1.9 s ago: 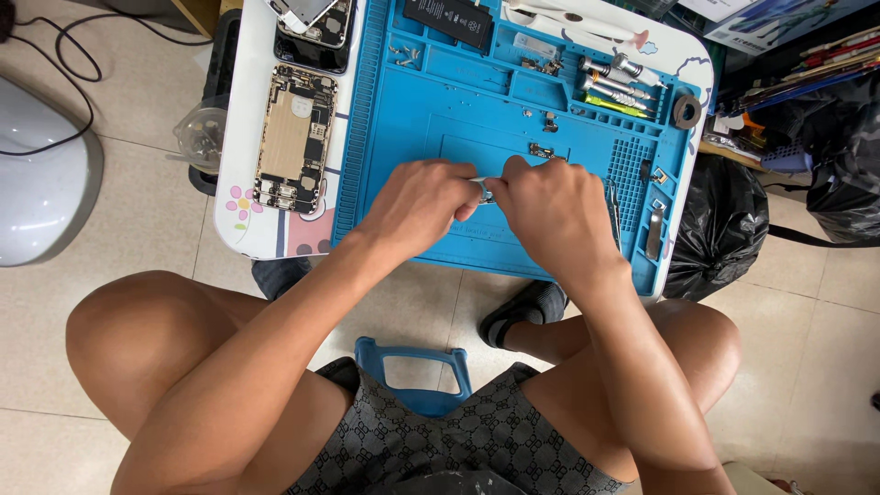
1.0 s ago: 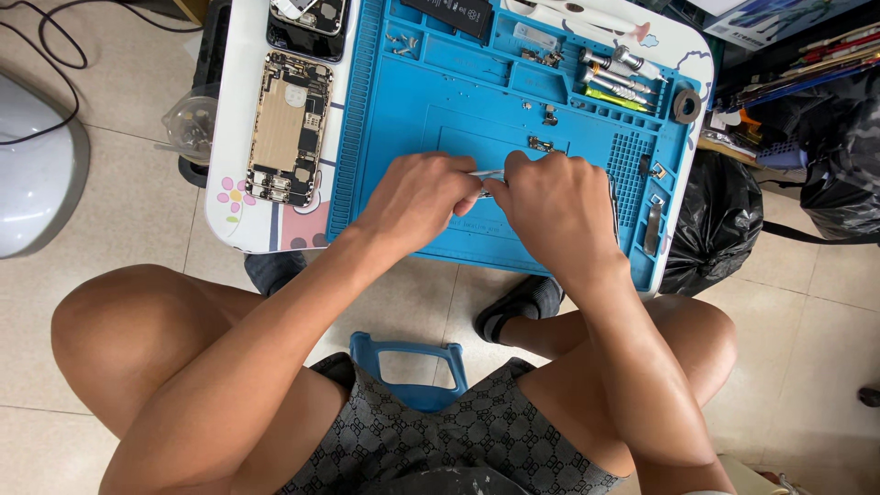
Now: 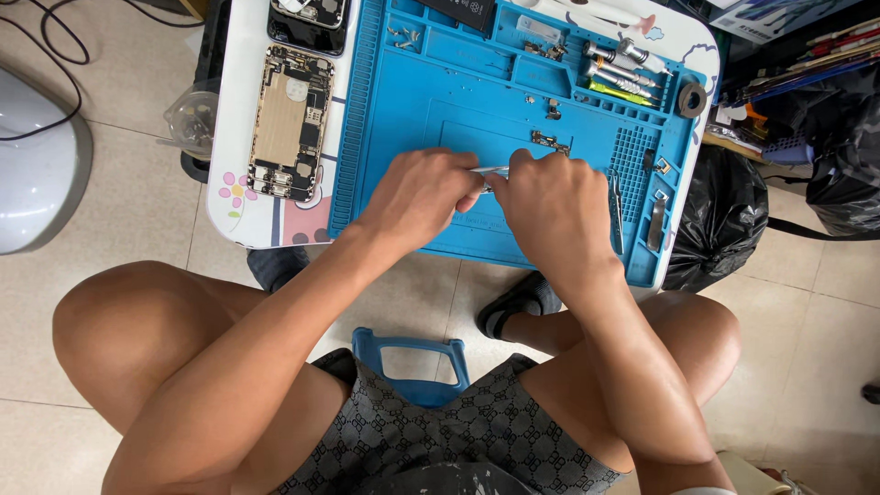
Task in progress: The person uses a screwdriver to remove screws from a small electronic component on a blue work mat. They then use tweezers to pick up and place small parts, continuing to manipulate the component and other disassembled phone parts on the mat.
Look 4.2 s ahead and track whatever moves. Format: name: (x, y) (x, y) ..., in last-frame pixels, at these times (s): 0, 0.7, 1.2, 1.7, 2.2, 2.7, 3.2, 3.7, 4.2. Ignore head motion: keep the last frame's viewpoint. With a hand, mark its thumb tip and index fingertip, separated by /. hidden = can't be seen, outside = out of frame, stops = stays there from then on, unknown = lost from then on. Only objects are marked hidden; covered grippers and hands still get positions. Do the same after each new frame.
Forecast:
right hand: (501, 182)/(529, 187) (525, 188)/(537, 175) (515, 177)/(520, 165) (501, 166)/(500, 167) (506, 163)/(510, 165) (508, 170)/(513, 172) (502, 164)/(506, 174) (504, 165)/(512, 180) (501, 170)/(505, 175)

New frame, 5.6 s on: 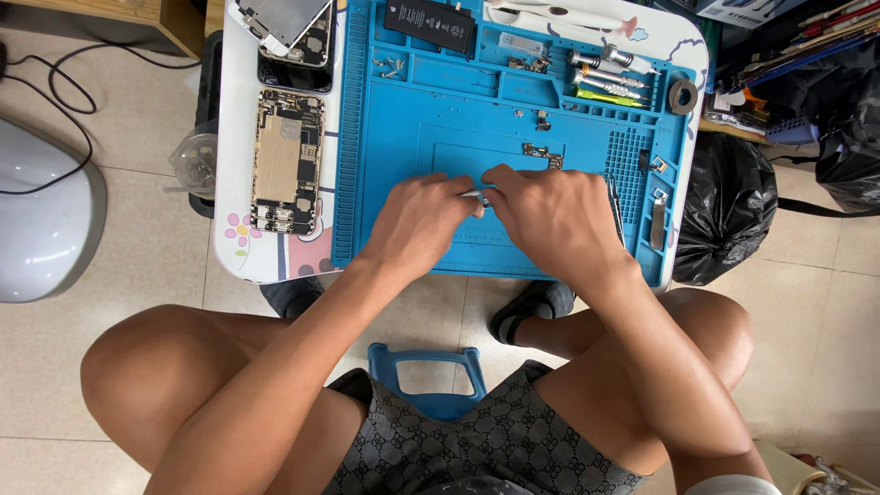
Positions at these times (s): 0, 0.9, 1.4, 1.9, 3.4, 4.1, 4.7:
right hand: (504, 191)/(510, 196) (499, 192)/(503, 198) (494, 187)/(504, 187) (494, 184)/(499, 174) (495, 185)/(500, 177) (506, 186)/(514, 186) (591, 184)/(586, 174)

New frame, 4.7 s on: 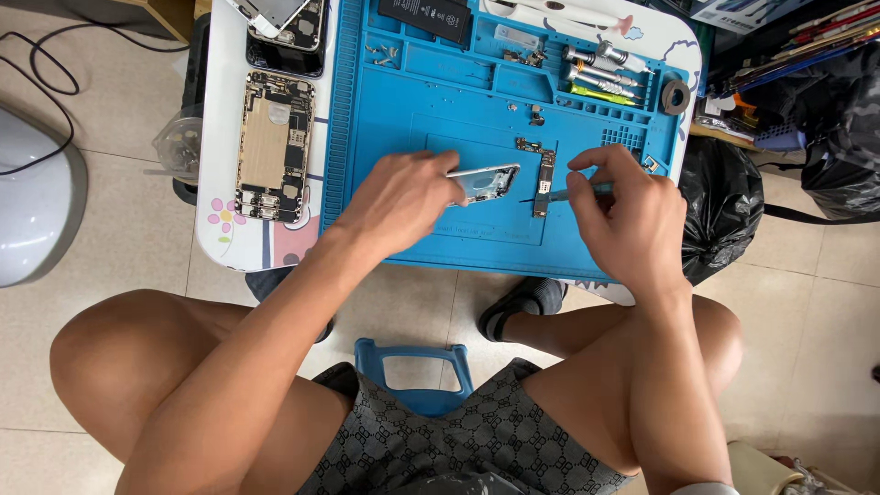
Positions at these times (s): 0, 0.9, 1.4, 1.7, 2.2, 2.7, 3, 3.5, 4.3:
silver phone housing: (470, 186) (471, 181) (474, 205) stops
blue precision screwdriver: (580, 193) (635, 180) (655, 202) (654, 165) (607, 147) (541, 122) (539, 120) (534, 119) (509, 160)
left hand: (432, 193)/(448, 207) (444, 203)/(465, 194) (462, 236)/(477, 200) (452, 247)/(468, 212) (448, 197)/(443, 157) (455, 196)/(453, 153) (460, 197)/(460, 153) stops
right hand: (580, 178)/(576, 169) (658, 164)/(644, 173) (685, 144)/(651, 171) (642, 154)/(617, 167) (580, 134)/(579, 137) (527, 112)/(523, 113) (526, 115)/(523, 113) (524, 118)/(522, 114) (499, 162)/(495, 161)

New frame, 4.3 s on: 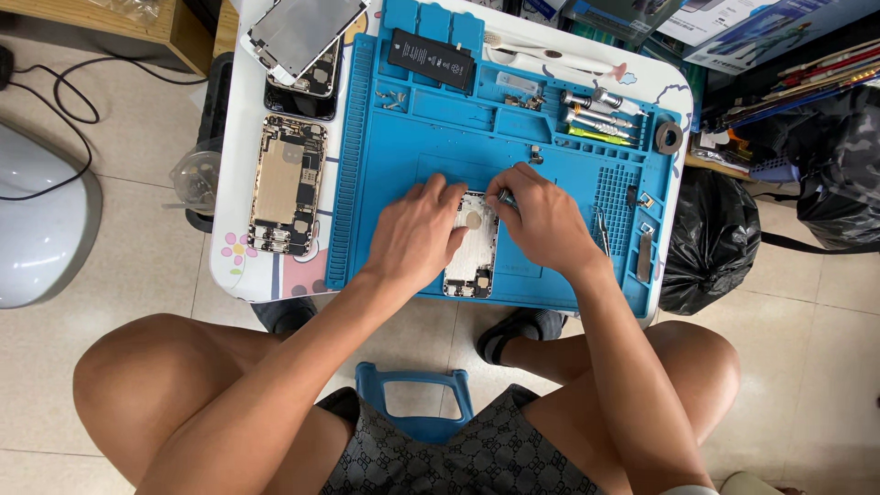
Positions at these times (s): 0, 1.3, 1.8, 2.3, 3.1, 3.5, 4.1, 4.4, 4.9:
blue precision screwdriver: (506, 198) (553, 164) (578, 172) (535, 196) (569, 167) (570, 169) (590, 213) (540, 229) (523, 220)
small dark phone component: (535, 153) (534, 151) (531, 170) hidden hidden hidden (547, 161) stops
right hand: (497, 200)/(493, 198) (532, 151)/(545, 159) (540, 161)/(537, 167) (506, 192)/(500, 194) (559, 162)/(559, 161) (554, 157)/(549, 158) (562, 203)/(560, 200) (516, 218)/(515, 213) (515, 223)/(514, 218)

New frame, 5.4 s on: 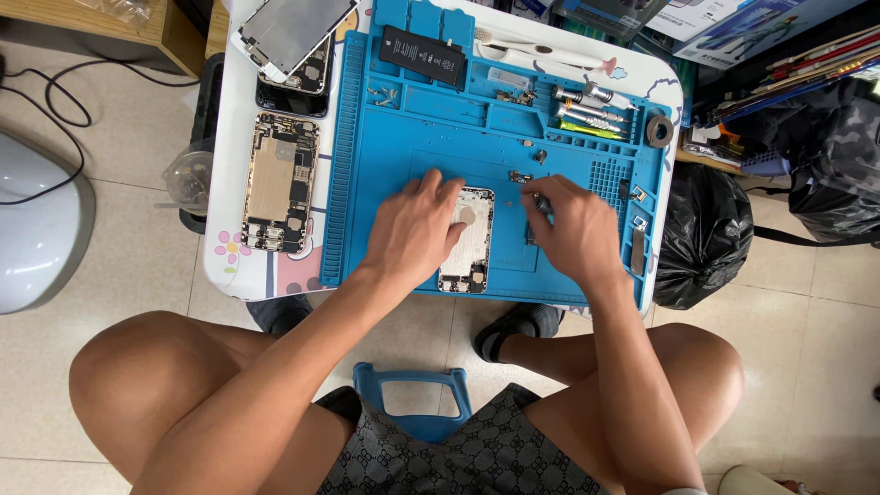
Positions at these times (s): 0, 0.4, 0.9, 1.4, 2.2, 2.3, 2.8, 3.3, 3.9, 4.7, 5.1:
blue precision screwdriver: (542, 203) (681, 191) (654, 197) (623, 191) (504, 197) (501, 198) (504, 193) (503, 194) (503, 194) (505, 195) (525, 185)
black flex cable: (624, 190) (624, 190) (619, 193) (559, 187) (481, 204) stops
left hand: (459, 227)/(458, 187) (463, 223)/(456, 181) (459, 225)/(459, 185) (459, 227)/(457, 180) (459, 218)/(464, 215) (460, 216)/(463, 212) (455, 214)/(461, 205) (455, 222)/(456, 199) (458, 222)/(474, 210) (460, 213)/(460, 209) (467, 205)/(464, 206)
right hand: (530, 199)/(525, 197) (660, 187)/(658, 183) (636, 205)/(638, 198) (580, 192)/(576, 183) (499, 199)/(496, 196) (495, 200)/(493, 197) (497, 195)/(494, 193) (496, 198)/(493, 195) (491, 194)/(490, 195) (499, 208)/(496, 205) (495, 180)/(491, 166)

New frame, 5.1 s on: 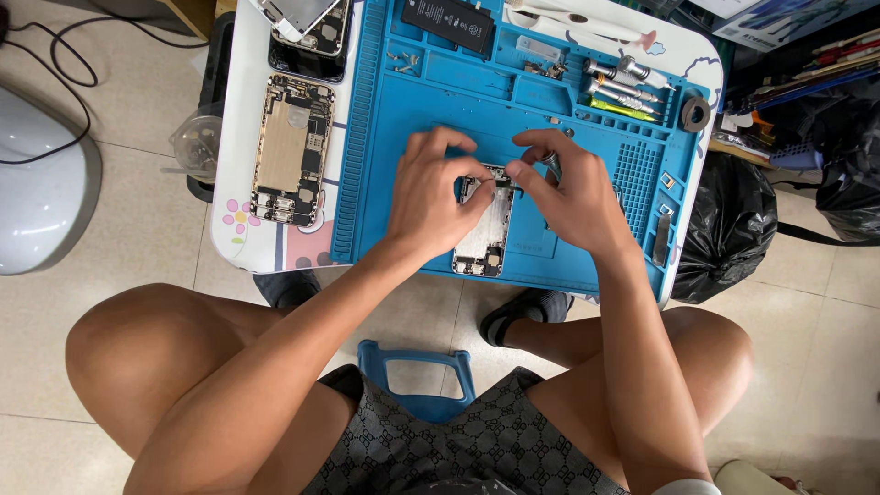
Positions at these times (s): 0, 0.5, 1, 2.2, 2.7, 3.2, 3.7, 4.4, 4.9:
blue precision screwdriver: (551, 168) (546, 173) (535, 175) (529, 175) (525, 176) (521, 177) (530, 173) (534, 166) (532, 164)
left hand: (488, 186)/(485, 187) (476, 190)/(480, 182) (461, 206)/(467, 195) (463, 210)/(477, 201) (460, 212)/(479, 193) stops
right hand: (520, 161)/(516, 145) (515, 176)/(512, 175) (511, 180)/(507, 182) (510, 181)/(510, 182) (509, 183)/(509, 187) (507, 184)/(510, 186) (506, 186)/(511, 187) (511, 168)/(509, 167) (510, 172)/(508, 169)

